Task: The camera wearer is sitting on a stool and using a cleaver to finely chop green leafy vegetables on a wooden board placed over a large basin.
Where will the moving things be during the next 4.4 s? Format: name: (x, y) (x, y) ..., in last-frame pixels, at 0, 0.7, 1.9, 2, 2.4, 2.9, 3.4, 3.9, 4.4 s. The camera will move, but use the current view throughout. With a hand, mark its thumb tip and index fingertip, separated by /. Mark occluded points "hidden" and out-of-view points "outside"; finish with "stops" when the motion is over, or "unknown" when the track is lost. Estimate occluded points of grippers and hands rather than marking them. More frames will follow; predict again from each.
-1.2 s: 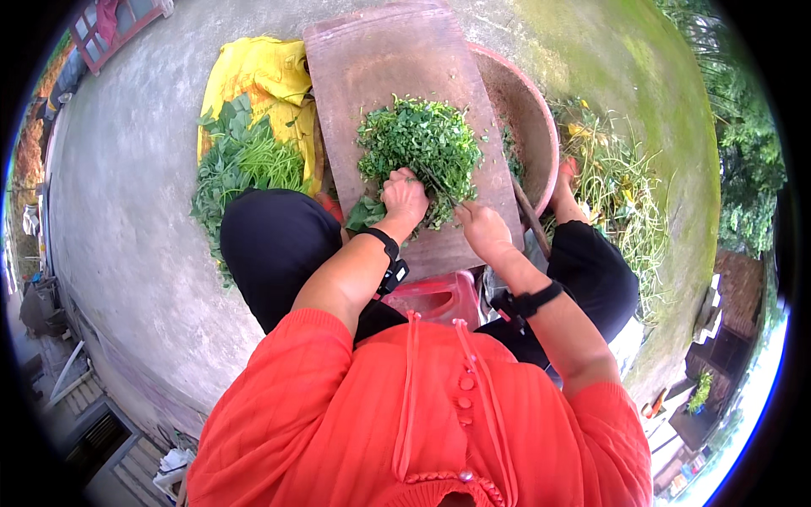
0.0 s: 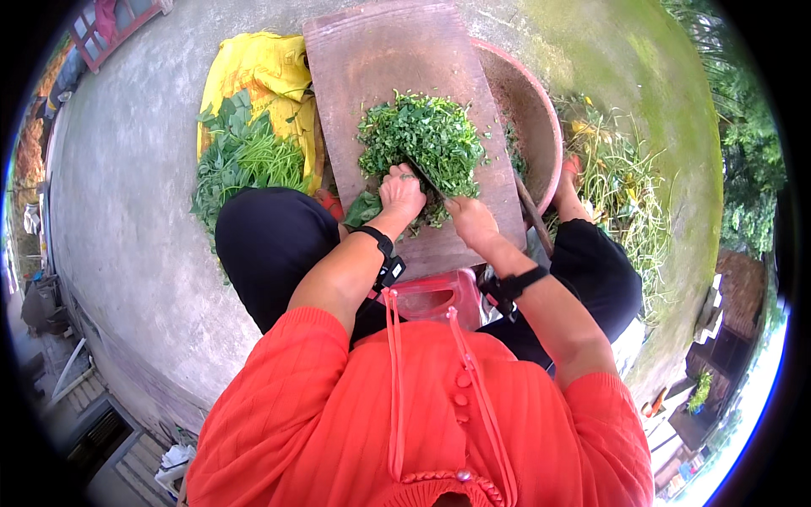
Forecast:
steel cleaver: (427, 181) (435, 188) (428, 193) (418, 179) (429, 200) (411, 177) (413, 180) (421, 206) (418, 210)
left hand: (414, 191)/(401, 172) (407, 191)/(400, 177) (407, 192)/(401, 177) (409, 193)/(402, 176) (404, 194)/(395, 177) (406, 199)/(394, 179) (405, 202)/(396, 179) (401, 204)/(389, 180) (397, 205)/(383, 180)
right hand: (447, 205)/(452, 208) (453, 212)/(455, 212) (449, 219)/(454, 220) (437, 204)/(442, 205) (455, 232)/(459, 231) (433, 203)/(438, 210) (433, 204)/(437, 209) (445, 231)/(450, 233) (444, 239)/(450, 240)

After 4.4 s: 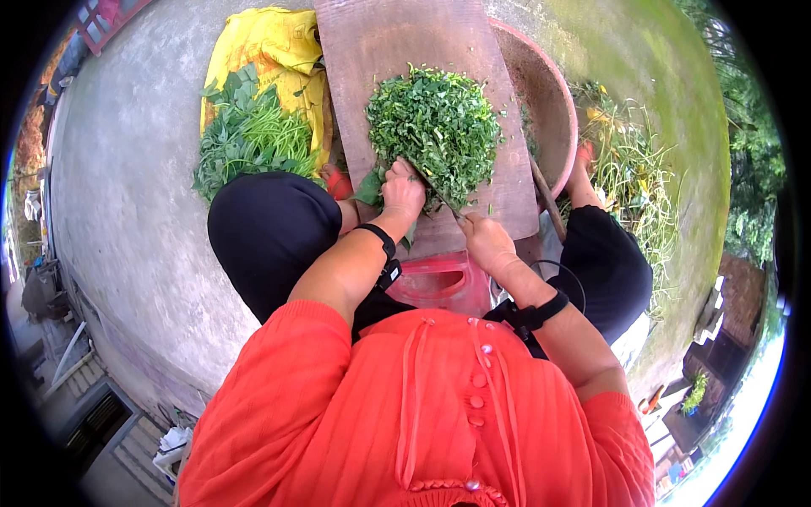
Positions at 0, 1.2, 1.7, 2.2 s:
steel cleaver: (433, 189) (479, 140) (484, 159) (484, 159)
bunch of green leafy vegetables: (379, 190) (413, 189) (403, 189) (403, 189)
left hand: (410, 183)/(397, 157) (407, 161)/(393, 162) (395, 132)/(376, 134) (428, 153)/(448, 124)
right hand: (460, 219)/(465, 221) (500, 182)/(498, 187) (576, 198)/(568, 170) (620, 402)/(620, 396)

